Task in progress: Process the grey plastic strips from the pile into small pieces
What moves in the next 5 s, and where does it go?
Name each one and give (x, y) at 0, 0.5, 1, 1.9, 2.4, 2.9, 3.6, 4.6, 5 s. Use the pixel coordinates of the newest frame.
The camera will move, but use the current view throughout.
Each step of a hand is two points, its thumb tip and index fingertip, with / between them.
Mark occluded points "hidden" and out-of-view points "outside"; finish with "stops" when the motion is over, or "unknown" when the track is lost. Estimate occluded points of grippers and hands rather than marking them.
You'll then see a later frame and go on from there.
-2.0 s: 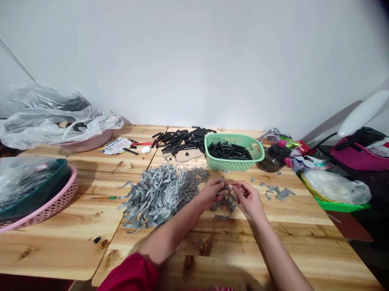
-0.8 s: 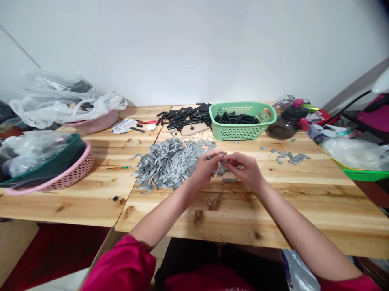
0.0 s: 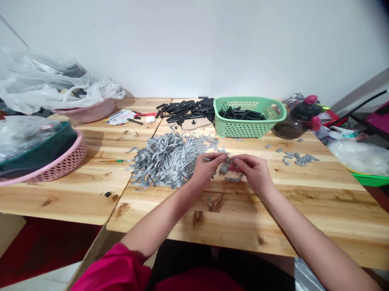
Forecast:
small bunch of grey strips: hidden hidden (212, 166) (212, 166) (212, 167) (212, 166) (214, 168) (215, 171) (218, 172)
left hand: (229, 156)/(227, 156) (232, 159)/(232, 157) (233, 161)/(231, 160) (232, 160)/(227, 159) (235, 162)/(233, 162) (235, 161)/(232, 163) (235, 162)/(233, 163) (233, 163)/(236, 162) (232, 164)/(233, 164)

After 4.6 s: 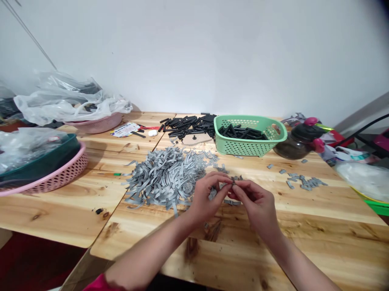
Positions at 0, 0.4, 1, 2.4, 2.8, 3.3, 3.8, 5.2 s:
small bunch of grey strips: (213, 193) (215, 195) (212, 188) (210, 184) (208, 195) (220, 198) (219, 200) (213, 202)
small folded grey strip: (233, 184) (233, 183) (231, 185) (230, 191) (242, 175) hidden hidden hidden
small folded grey strip: hidden hidden hidden hidden hidden (222, 191) (229, 185) (228, 187)
left hand: (232, 186)/(234, 186) (231, 187)/(232, 187) (230, 185)/(230, 186) (231, 190)/(225, 190) (224, 173)/(222, 183) (220, 171)/(229, 191) (231, 179)/(228, 194) (230, 181)/(227, 186)
right hand: (233, 188)/(231, 186) (234, 187)/(231, 185) (232, 190)/(228, 185) (231, 195)/(233, 195) (245, 180)/(247, 180) (222, 195)/(219, 188) (231, 187)/(231, 190) (232, 191)/(231, 188)

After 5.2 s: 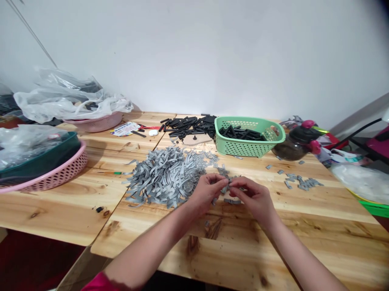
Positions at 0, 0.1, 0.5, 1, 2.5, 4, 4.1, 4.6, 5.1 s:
small bunch of grey strips: (215, 200) (217, 198) (217, 190) hidden (196, 222) (198, 226) (198, 225) (197, 224) hidden
small folded grey strip: (229, 185) (232, 183) (244, 175) (258, 197) (257, 198) (258, 199) (259, 199) (257, 198) (256, 196)
left hand: (231, 179)/(228, 184) (230, 178)/(227, 184) (227, 174)/(228, 177) (219, 182)/(219, 186) (211, 204)/(209, 204) (215, 208)/(211, 207) (216, 208)/(211, 206) (214, 208)/(210, 204) (213, 204)/(212, 207)
right hand: (232, 189)/(232, 186) (234, 187)/(233, 184) (245, 177)/(247, 176) (257, 198)/(260, 196) (258, 200)/(262, 198) (257, 197)/(261, 199) (257, 197)/(261, 200) (256, 197)/(260, 197) (257, 198)/(260, 195)

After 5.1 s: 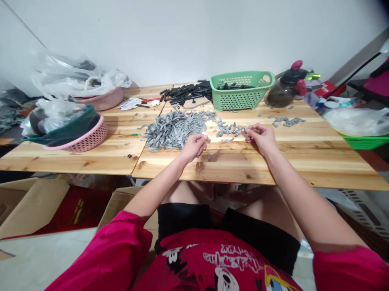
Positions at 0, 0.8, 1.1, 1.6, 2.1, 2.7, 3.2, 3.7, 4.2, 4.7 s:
small folded grey strip: (244, 132) (218, 118) (217, 123) (218, 123) (219, 125) stops
left hand: (210, 136)/(211, 143) (220, 118)/(220, 122) (217, 121)/(217, 126) (218, 121)/(218, 126) (220, 123)/(220, 128) stops
right hand: (244, 131)/(248, 131) (219, 119)/(221, 115) (218, 124)/(220, 126) (218, 123)/(219, 123) (219, 124)/(218, 126) (219, 126)/(219, 124) (219, 125)/(219, 126) (219, 127)/(219, 127) stops

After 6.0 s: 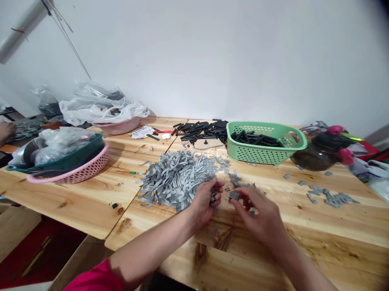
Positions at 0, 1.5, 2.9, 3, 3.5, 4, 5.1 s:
small bunch of grey strips: (213, 197) (217, 208) (220, 212) (220, 213) hidden hidden hidden
small folded grey strip: hidden hidden (231, 199) (230, 198) (237, 194) (239, 195) (238, 199)
left hand: (219, 178)/(222, 185) (229, 183)/(232, 193) (234, 186)/(229, 191) (234, 187)/(229, 190) (238, 192)/(236, 194) (240, 195)/(238, 198) (238, 199)/(240, 200)
right hand: (239, 197)/(238, 190) (248, 189)/(247, 191) (234, 201)/(233, 199) (234, 200)/(232, 199) (239, 195)/(237, 192) (239, 197)/(238, 195) (240, 204)/(238, 204)

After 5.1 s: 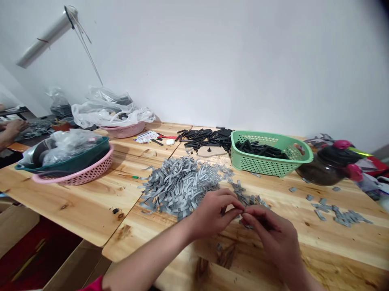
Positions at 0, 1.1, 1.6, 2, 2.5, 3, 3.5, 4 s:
small folded grey strip: (243, 212) (260, 199) hidden hidden hidden hidden hidden hidden
small folded grey strip: hidden hidden (225, 213) (231, 215) (240, 207) (241, 204) (243, 203) (245, 207)
left hand: (243, 212)/(246, 213) (234, 189)/(234, 201) (228, 185)/(233, 199) (229, 187)/(234, 200) (243, 199)/(237, 205) (243, 199)/(240, 205) (244, 202)/(243, 207) (248, 209)/(243, 209)
right hand: (246, 217)/(243, 217) (264, 199)/(263, 198) (228, 221)/(226, 218) (233, 219)/(235, 226) (243, 216)/(241, 218) (243, 209)/(243, 205) stops

